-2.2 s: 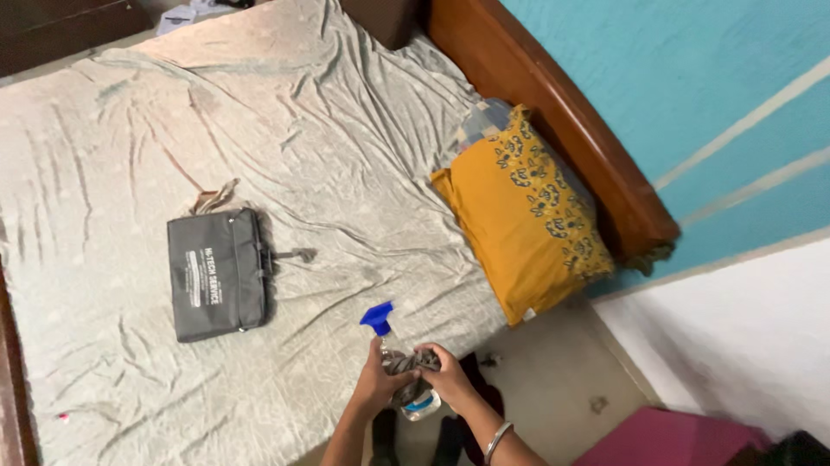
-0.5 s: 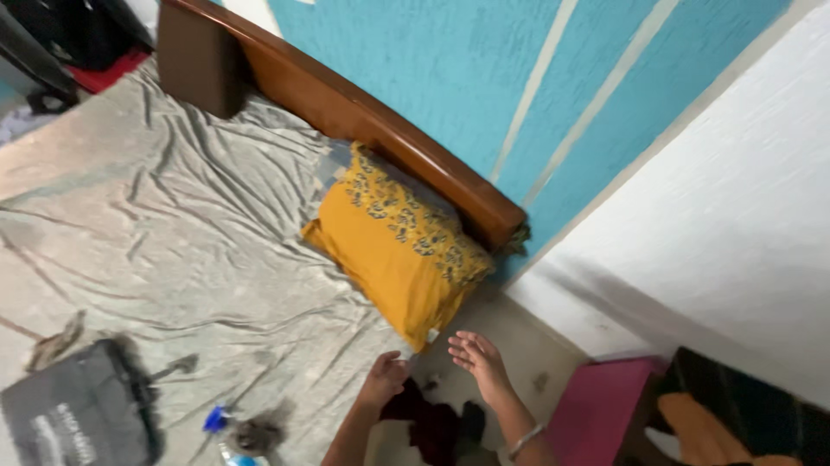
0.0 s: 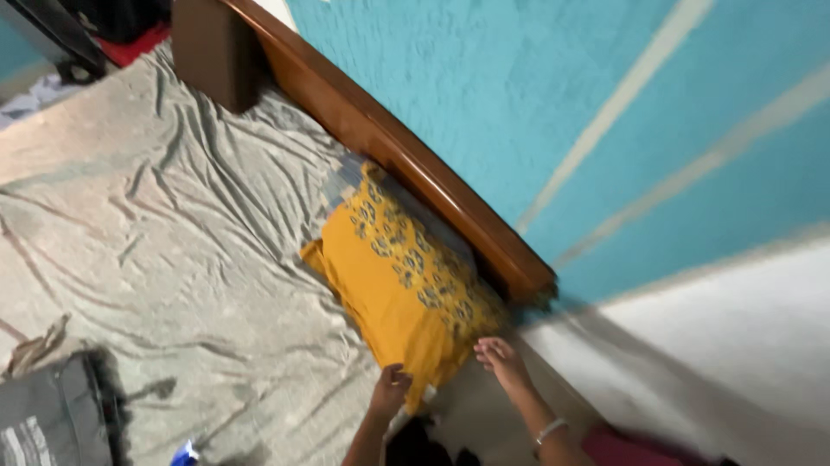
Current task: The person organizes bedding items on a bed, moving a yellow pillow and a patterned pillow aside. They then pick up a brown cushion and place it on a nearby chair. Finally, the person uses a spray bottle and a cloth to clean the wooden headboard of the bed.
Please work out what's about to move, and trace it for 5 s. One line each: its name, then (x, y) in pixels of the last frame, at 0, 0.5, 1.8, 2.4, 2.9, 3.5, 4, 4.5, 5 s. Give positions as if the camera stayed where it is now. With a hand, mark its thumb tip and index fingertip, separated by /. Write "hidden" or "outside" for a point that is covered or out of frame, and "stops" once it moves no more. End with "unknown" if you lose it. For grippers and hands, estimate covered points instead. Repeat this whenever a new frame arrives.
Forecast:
yellow floral pillow: (402, 285) (391, 277) (400, 424) outside outside outside outside outside outside
left hand: (415, 368)/(406, 356) (394, 322)/(389, 324) (317, 443)/(327, 420) outside outside outside outside outside outside
right hand: (483, 338)/(477, 334) (428, 295)/(458, 268) (453, 429)/(471, 414) outside outside outside outside outside outside

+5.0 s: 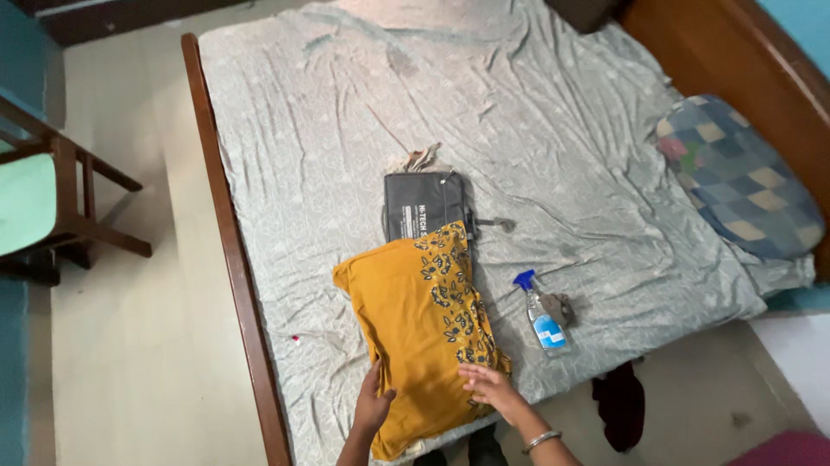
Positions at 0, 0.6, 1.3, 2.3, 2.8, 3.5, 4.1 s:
blue checkered pillow: (737, 176) (737, 176) (737, 176) (737, 176) (737, 176) (745, 191) (767, 260)
left hand: (397, 387)/(380, 353) (488, 402)/(489, 367) (746, 426)/(737, 395) outside/(823, 231) (821, 258)/(814, 265) (807, 239)/(784, 239) (788, 237)/(780, 238)
right hand: (466, 380)/(459, 365) (573, 420)/(558, 401) outside outside outside outside outside

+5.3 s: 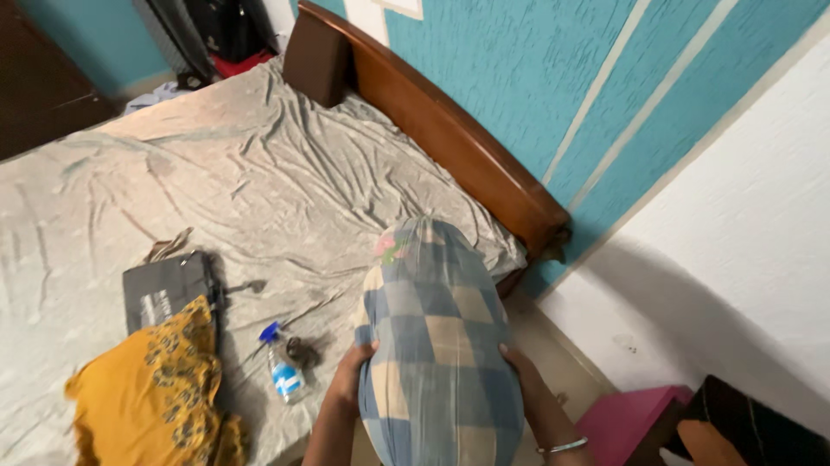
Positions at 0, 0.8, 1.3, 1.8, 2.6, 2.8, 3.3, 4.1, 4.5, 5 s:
blue checkered pillow: (437, 347) outside outside outside (84, 428) (87, 435) outside stops
left hand: (375, 343)/(392, 338) outside outside outside (49, 446)/(19, 429) outside/(75, 460) outside/(23, 454) outside outside outside
right hand: (504, 344)/(480, 349) outside outside (235, 434)/(232, 428) (138, 405)/(140, 368) (100, 437)/(118, 407) (99, 455)/(129, 412) outside outside outside

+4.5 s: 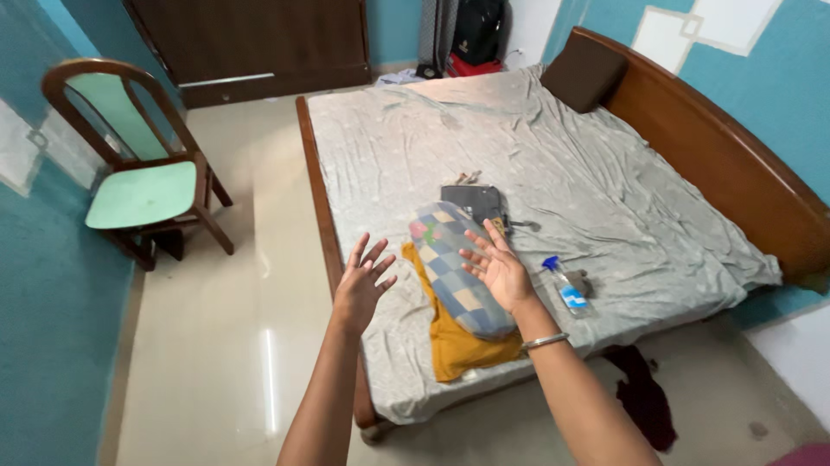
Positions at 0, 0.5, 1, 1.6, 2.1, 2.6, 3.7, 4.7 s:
left hand: (369, 263)/(366, 235) (276, 245)/(285, 222) (241, 168)/(249, 156) (215, 73)/(219, 69) (214, 8)/(221, 7) outside outside outside
right hand: (494, 248)/(485, 220) (396, 235)/(390, 215) (336, 159)/(329, 150) (279, 59)/(276, 60) (276, 8)/(275, 11) outside outside outside

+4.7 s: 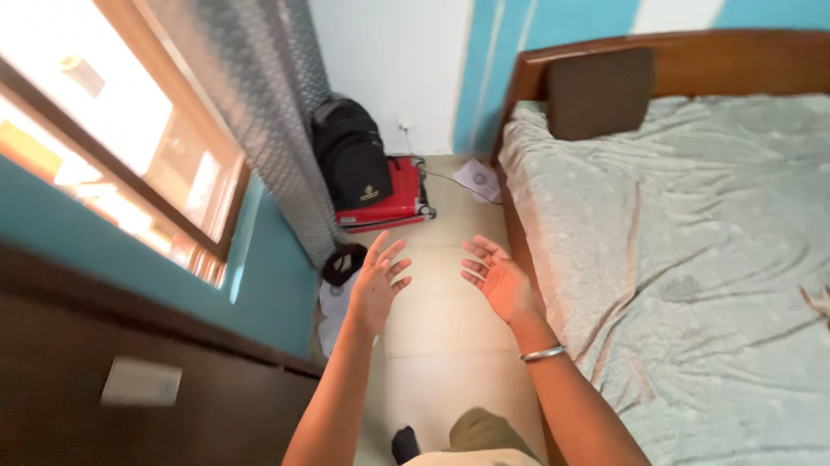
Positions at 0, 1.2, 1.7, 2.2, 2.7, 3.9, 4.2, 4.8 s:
brown dotted cushion: (599, 93) (599, 93) (599, 93) (599, 93) (578, 113) (577, 113) (580, 116) (543, 82)
left hand: (386, 262)/(386, 234) (474, 89)/(482, 85) (524, 68)/(533, 71) (559, 70)/(563, 72) (554, 122)/(554, 111) (553, 129)/(543, 116) (566, 123)/(563, 119) (515, 60)/(516, 66)
right hand: (497, 254)/(477, 238) (544, 116)/(536, 111) (581, 109)/(576, 107) (609, 106)/(601, 103) (623, 122)/(616, 119) (619, 137)/(614, 136) (617, 148)/(612, 149) (568, 123)/(552, 131)

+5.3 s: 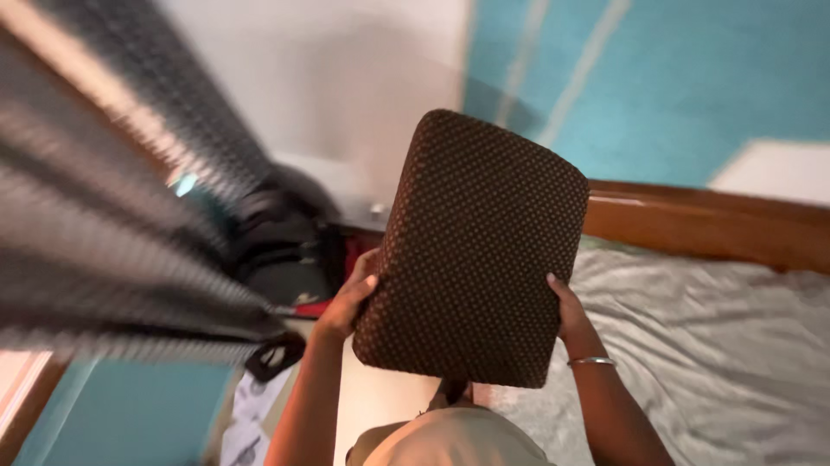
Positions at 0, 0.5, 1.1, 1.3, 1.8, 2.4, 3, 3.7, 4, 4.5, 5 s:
brown dotted cushion: (472, 250) (306, 371) outside outside outside outside hidden hidden outside outside outside
left hand: (375, 278)/(383, 249) outside/(228, 451) outside outside outside outside outside outside outside outside outside
right hand: (548, 274)/(534, 269) (376, 297)/(368, 295) outside outside outside outside unknown

